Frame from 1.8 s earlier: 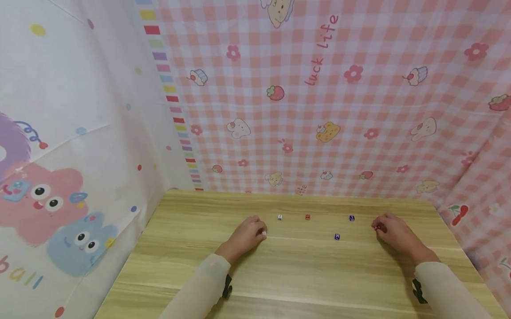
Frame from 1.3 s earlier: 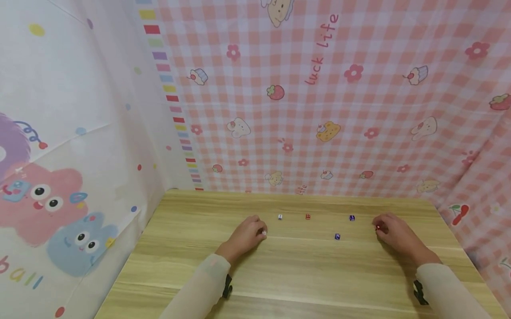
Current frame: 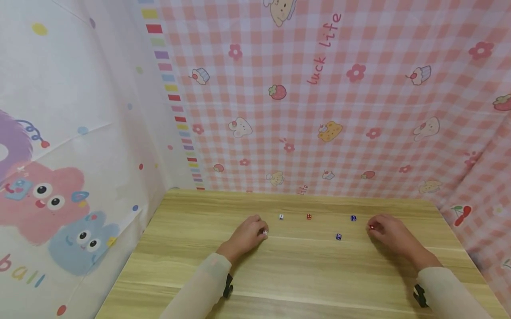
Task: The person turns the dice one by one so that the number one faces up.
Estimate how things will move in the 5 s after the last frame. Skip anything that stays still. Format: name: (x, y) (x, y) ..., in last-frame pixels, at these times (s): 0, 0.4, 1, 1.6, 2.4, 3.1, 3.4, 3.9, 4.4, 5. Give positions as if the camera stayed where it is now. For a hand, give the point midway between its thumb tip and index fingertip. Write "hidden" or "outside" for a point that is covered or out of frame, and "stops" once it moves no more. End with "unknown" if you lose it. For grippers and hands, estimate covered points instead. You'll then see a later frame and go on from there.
red die: (372, 228) (359, 227) (334, 232) (313, 240) (303, 246) stops
right hand: (361, 226) (349, 226) (327, 229) (307, 239) (298, 245) (297, 241) (302, 234) (320, 223) (344, 214) (351, 215)

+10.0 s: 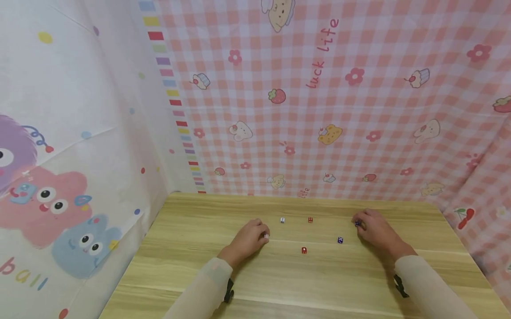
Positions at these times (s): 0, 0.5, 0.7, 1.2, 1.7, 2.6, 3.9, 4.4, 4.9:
blue die: (358, 223) (357, 223) (357, 224) (359, 224) (359, 224) (359, 225) (357, 227) (350, 231) (338, 239)
right hand: (349, 221) (349, 221) (350, 222) (351, 222) (351, 223) (349, 223) (348, 225) (342, 228) (330, 236)

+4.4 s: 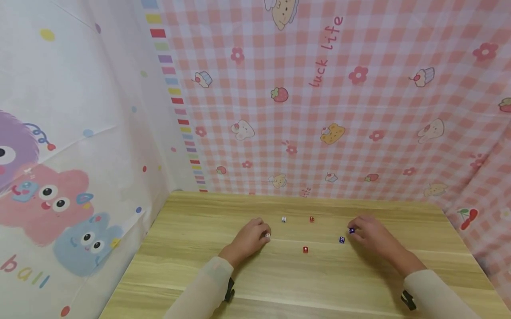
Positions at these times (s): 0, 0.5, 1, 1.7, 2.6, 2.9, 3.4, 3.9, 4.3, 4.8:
blue die: (352, 230) (340, 239) (331, 247) (326, 251) stops
right hand: (343, 228) (332, 236) (322, 245) (318, 249) (324, 239) (330, 235) (335, 237) stops

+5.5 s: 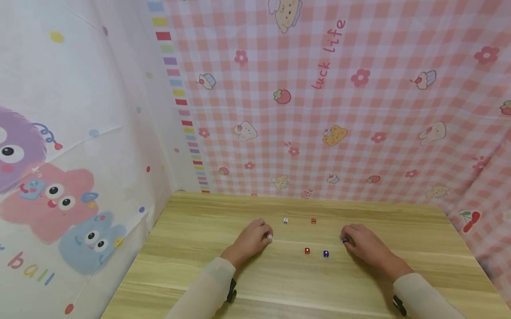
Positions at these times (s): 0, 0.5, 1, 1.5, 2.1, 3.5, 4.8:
blue die: (345, 239) (347, 239) (347, 240) (348, 240) (347, 239) (347, 240) (345, 256)
right hand: (338, 238) (340, 237) (339, 237) (340, 237) (340, 237) (339, 238) (336, 253)

